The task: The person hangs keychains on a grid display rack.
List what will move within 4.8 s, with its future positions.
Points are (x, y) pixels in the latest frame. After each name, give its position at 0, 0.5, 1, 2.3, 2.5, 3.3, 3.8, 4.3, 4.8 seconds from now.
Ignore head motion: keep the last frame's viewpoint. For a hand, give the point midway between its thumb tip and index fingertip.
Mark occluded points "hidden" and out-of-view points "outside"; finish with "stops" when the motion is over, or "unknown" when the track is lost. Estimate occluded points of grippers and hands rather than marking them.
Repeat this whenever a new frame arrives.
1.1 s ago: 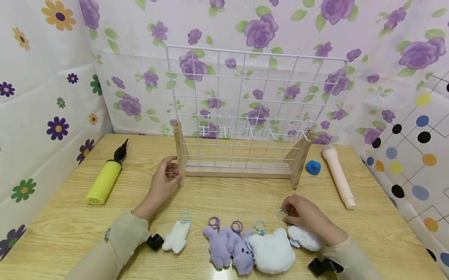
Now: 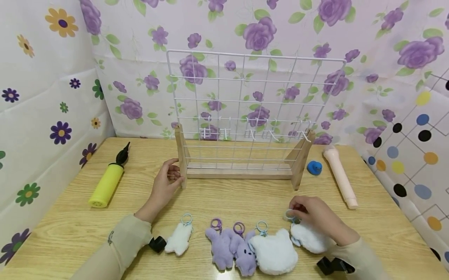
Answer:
small white plush keychain with blue ring: (309, 237) (313, 236) (309, 229) (303, 179) (305, 176) (300, 164) stops
right hand: (285, 210) (296, 205) (302, 197) (310, 158) (310, 151) (308, 140) (305, 140) (311, 139) (309, 151)

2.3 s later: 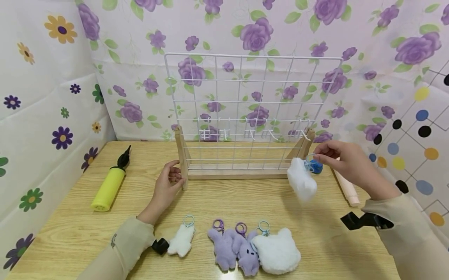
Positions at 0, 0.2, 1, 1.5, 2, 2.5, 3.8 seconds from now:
small white plush keychain with blue ring: (302, 178) (304, 175) (299, 163) stops
right hand: (310, 157) (309, 150) (307, 139) (304, 139) (310, 137) (308, 150) (277, 204)

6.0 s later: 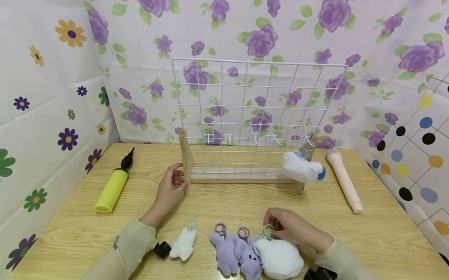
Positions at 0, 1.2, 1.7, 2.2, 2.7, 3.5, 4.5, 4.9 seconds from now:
large white cat-head plush keychain: (280, 259) (280, 258) (283, 252) (284, 223) (284, 214) (277, 182) (270, 169) (269, 168)
right hand: (263, 227) (278, 220) (286, 215) (289, 203) (291, 188) (285, 159) (277, 144) (276, 143)

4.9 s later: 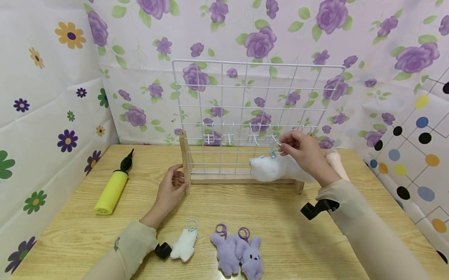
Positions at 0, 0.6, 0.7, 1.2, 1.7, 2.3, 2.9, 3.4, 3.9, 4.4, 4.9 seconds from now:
right hand: (276, 144) (279, 142) (280, 141) (281, 153) (273, 173) (257, 203) (243, 225) (239, 230) (240, 231) (243, 231) (247, 229)

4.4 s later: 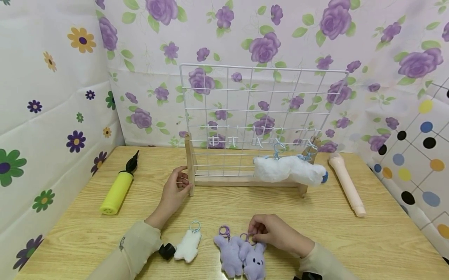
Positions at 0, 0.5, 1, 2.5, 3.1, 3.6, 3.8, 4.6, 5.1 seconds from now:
purple bunny plush keychain with face: (254, 261) (254, 262) (255, 260) (262, 193) (262, 170) (259, 169) (259, 169) (256, 168) (255, 168)
right hand: (247, 233) (251, 231) (255, 228) (265, 172) (264, 149) (261, 148) stops

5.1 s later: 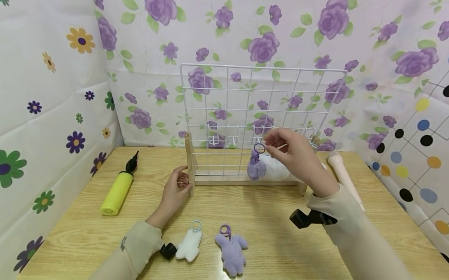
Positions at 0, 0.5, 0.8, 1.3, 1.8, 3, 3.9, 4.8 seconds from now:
right hand: (261, 146) (255, 168) (247, 186) (235, 208) (226, 224) (223, 229) (225, 230) (232, 221)

